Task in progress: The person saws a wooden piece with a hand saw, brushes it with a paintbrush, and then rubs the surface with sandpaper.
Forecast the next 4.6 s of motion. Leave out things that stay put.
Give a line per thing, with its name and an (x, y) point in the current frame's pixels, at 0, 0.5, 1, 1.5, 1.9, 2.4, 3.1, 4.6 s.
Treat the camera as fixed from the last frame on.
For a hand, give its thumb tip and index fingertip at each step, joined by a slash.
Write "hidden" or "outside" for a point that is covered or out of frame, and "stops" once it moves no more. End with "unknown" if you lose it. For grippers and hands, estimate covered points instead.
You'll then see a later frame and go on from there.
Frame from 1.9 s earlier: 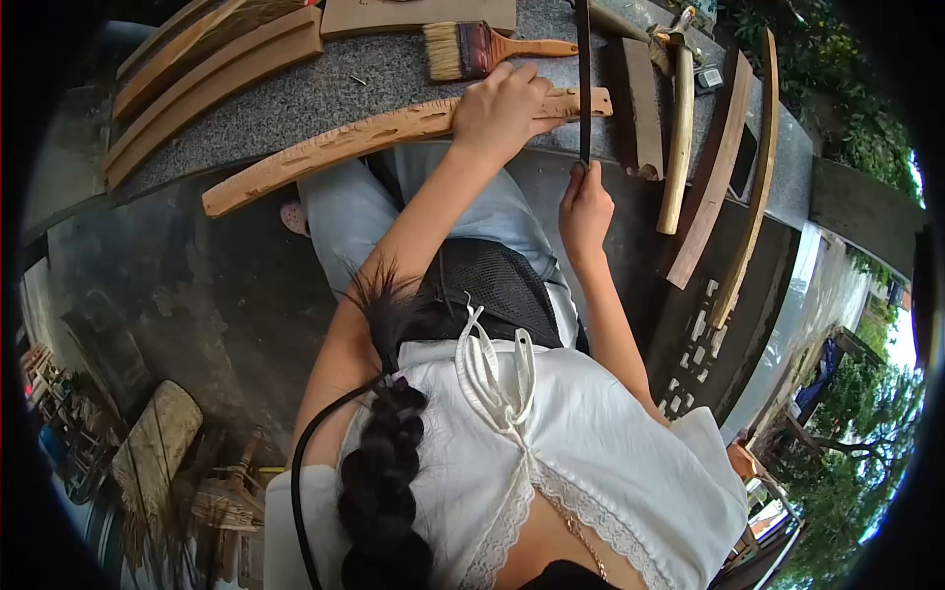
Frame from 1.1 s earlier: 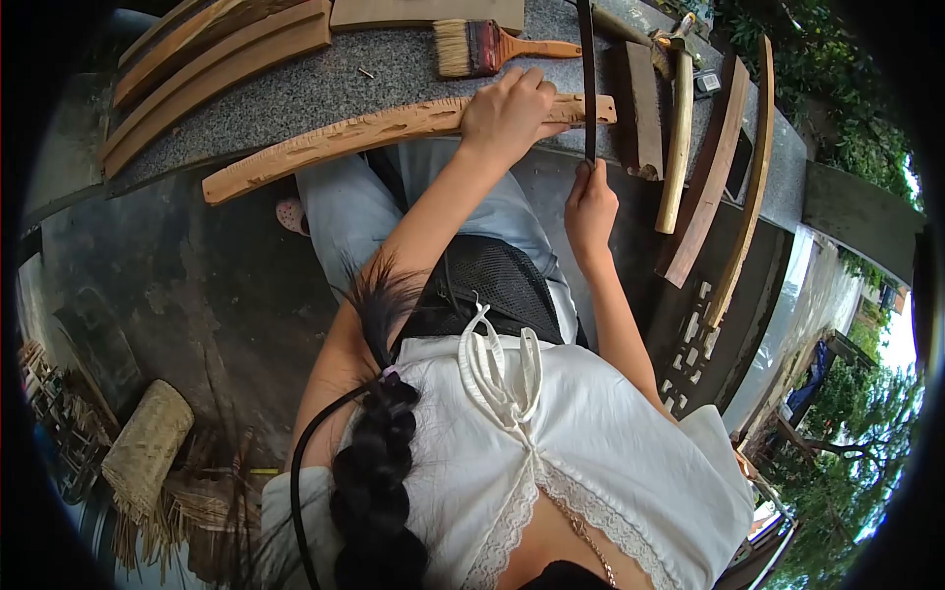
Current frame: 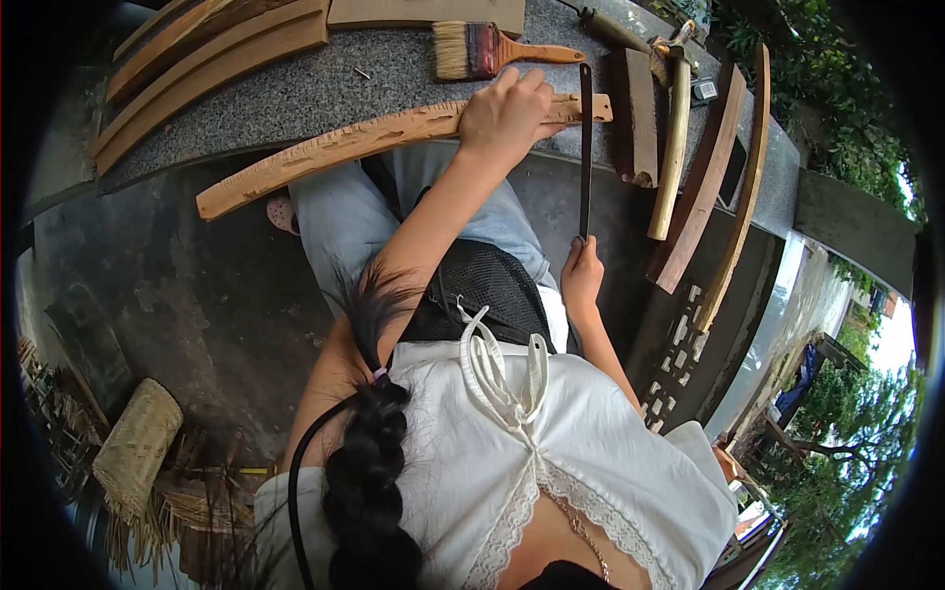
dark hand saw blade: (586, 153) (590, 138) (590, 122) (588, 74) (591, 93) (595, 71) (591, 151) (589, 88)
right hand: (576, 235)/(579, 240) (572, 235)/(576, 238) (574, 213)/(576, 219) (580, 168)/(582, 177) (579, 191)/(579, 196) (572, 172)/(572, 178) (573, 238)/(574, 245) (573, 193)/(574, 199)

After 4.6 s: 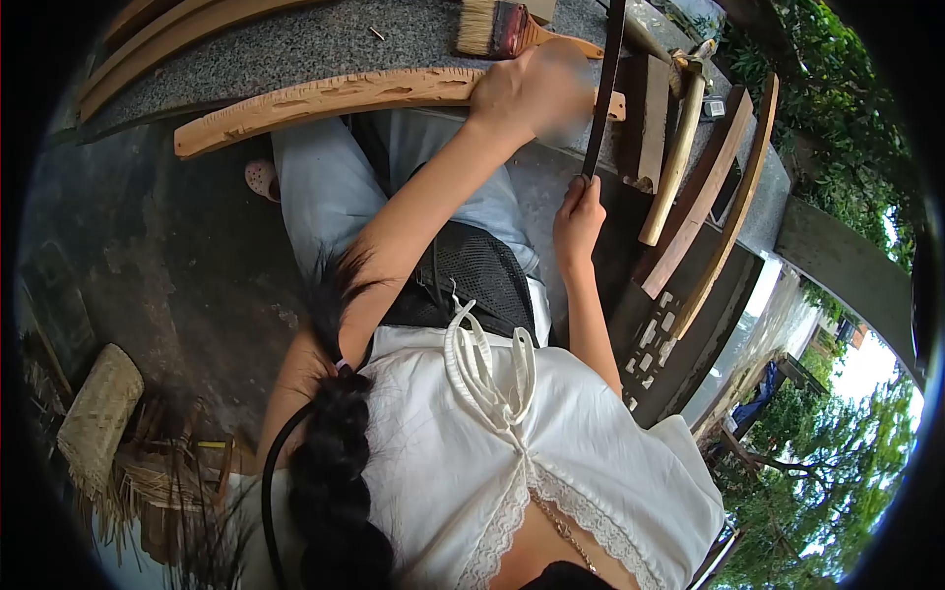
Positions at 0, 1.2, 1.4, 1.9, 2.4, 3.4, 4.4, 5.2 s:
dark hand saw blade: (605, 87) (593, 138) (598, 93) (588, 141) (584, 165) (597, 124) (586, 160) (584, 164)
right hand: (573, 188)/(573, 194) (567, 230)/(567, 235) (567, 189)/(567, 198) (559, 226)/(562, 229) (559, 235)/(561, 241) (559, 210)/(558, 215) (563, 246)/(563, 252) (564, 238)/(565, 244)

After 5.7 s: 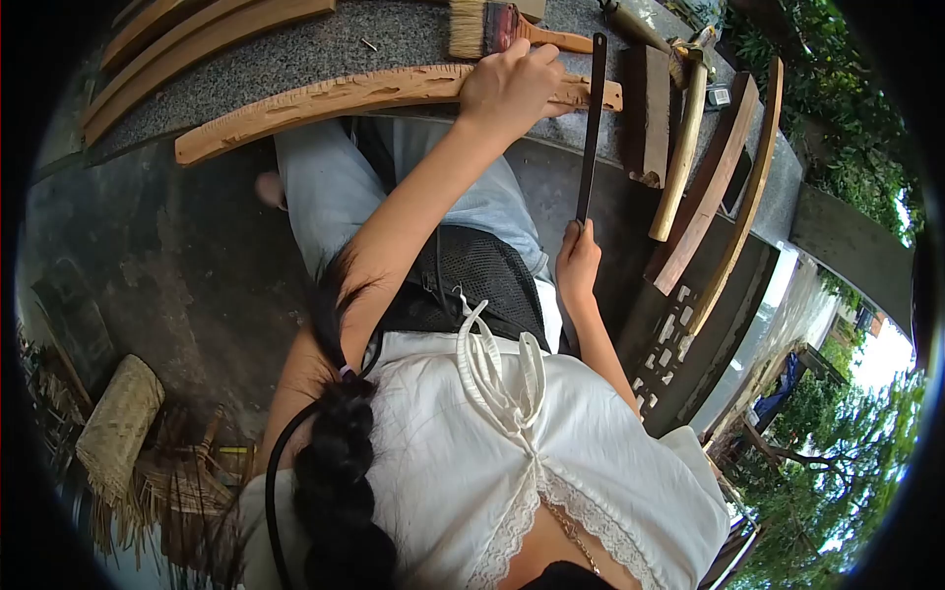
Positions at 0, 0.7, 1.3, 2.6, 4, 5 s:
dark hand saw blade: (594, 130) (592, 139) (597, 87) (599, 92) (596, 59) (599, 71)
right hand: (568, 227)/(571, 231) (573, 227)/(572, 234) (576, 185)/(577, 191) (580, 190)/(583, 194) (580, 169)/(580, 173) (580, 180)/(578, 192)

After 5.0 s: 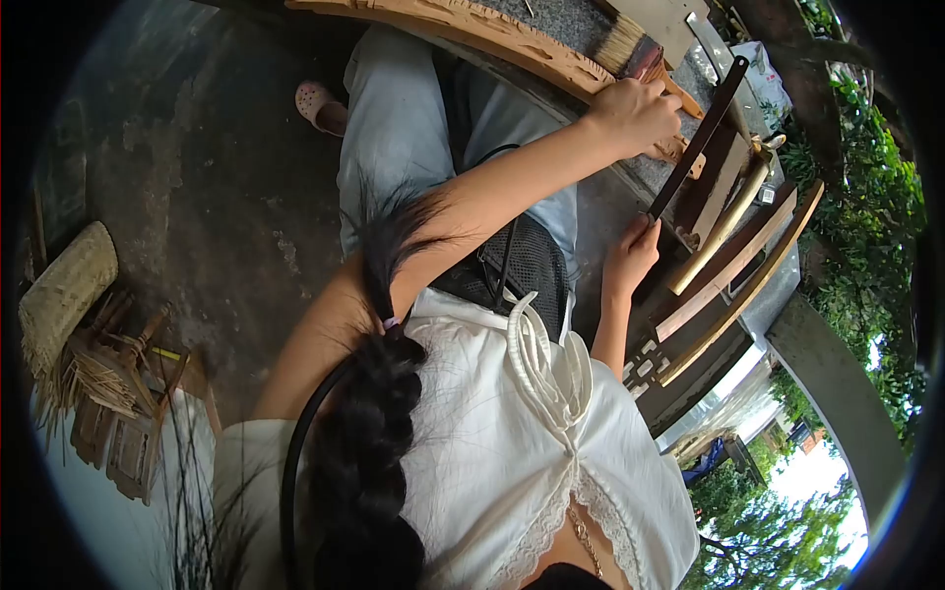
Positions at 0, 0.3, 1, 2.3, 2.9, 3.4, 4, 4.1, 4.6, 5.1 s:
curved light wooden piece with worm holes: (523, 44) (547, 44) (547, 46) (519, 36) (523, 36) (521, 35) (519, 30) (522, 31) (536, 53) (543, 60)
dark hand saw blade: (700, 137) (672, 185) (702, 132) (697, 128) (696, 127) (697, 124) (668, 167) (664, 171) (676, 154) (683, 141)
left hand: (650, 145)/(649, 122) (656, 133)/(652, 110) (660, 129)/(656, 106) (661, 127)/(660, 105) (661, 128)/(660, 104) (660, 125)/(659, 101) (658, 99)/(658, 88) (659, 100)/(658, 88) (662, 143)/(656, 104) (666, 147)/(657, 102)
right hand: (644, 216)/(635, 226) (618, 245)/(613, 250) (641, 207)/(634, 217) (640, 206)/(637, 212) (644, 202)/(640, 210) (648, 196)/(645, 204) (616, 242)/(615, 245) (612, 246)/(611, 249) (631, 223)/(629, 227) (638, 211)/(635, 220)

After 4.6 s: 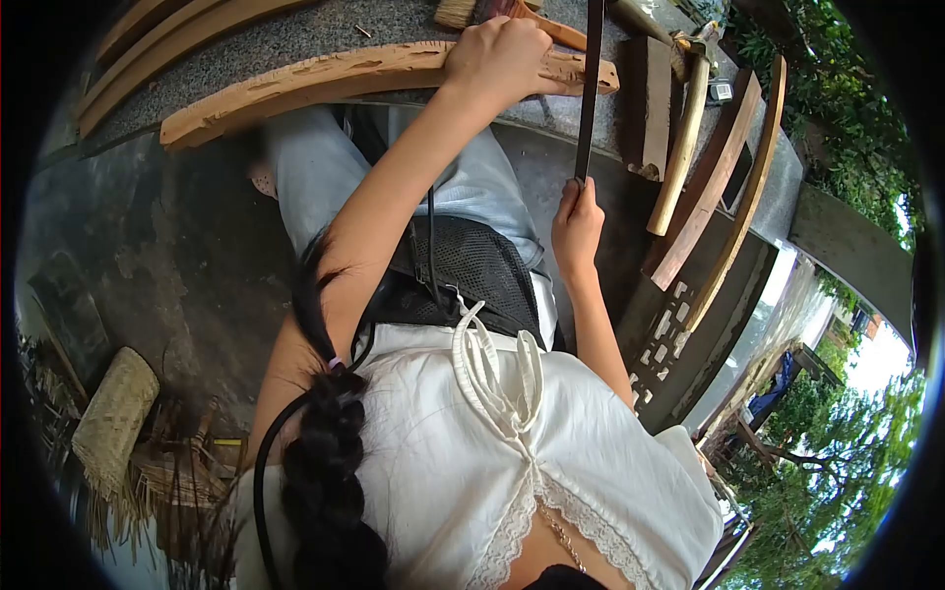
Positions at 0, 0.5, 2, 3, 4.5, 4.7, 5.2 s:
dark hand saw blade: (589, 88) (589, 73) (586, 80) (580, 114) (586, 83) (584, 86) (582, 122)
left hand: (558, 86)/(533, 49) (564, 87)/(534, 47) (578, 70)/(532, 43) (568, 74)/(535, 49) (563, 96)/(538, 57) stops
right hand: (572, 182)/(574, 186) (573, 166)/(575, 176) (566, 177)/(568, 183) (565, 205)/(568, 212) (565, 175)/(568, 182) (562, 183)/(566, 189) (562, 208)/(564, 214)

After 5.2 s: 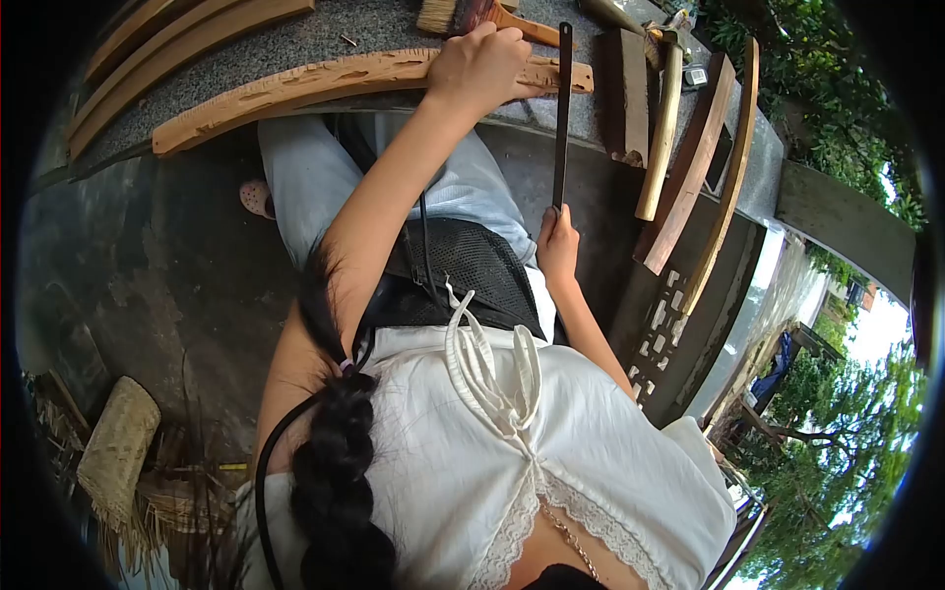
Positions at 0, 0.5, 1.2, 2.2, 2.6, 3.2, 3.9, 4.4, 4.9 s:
dark hand saw blade: (563, 117) (570, 103) (573, 76) (567, 121) (569, 124) (561, 153) (561, 153) (551, 202) (584, 67)
right hand: (550, 201)/(552, 208) (552, 200)/(554, 205) (549, 175)/(549, 181) (551, 215)/(554, 220) (555, 218)/(558, 222) (557, 240)/(559, 244) (559, 251)/(556, 271) (563, 281)/(564, 286) (572, 171)/(572, 180)

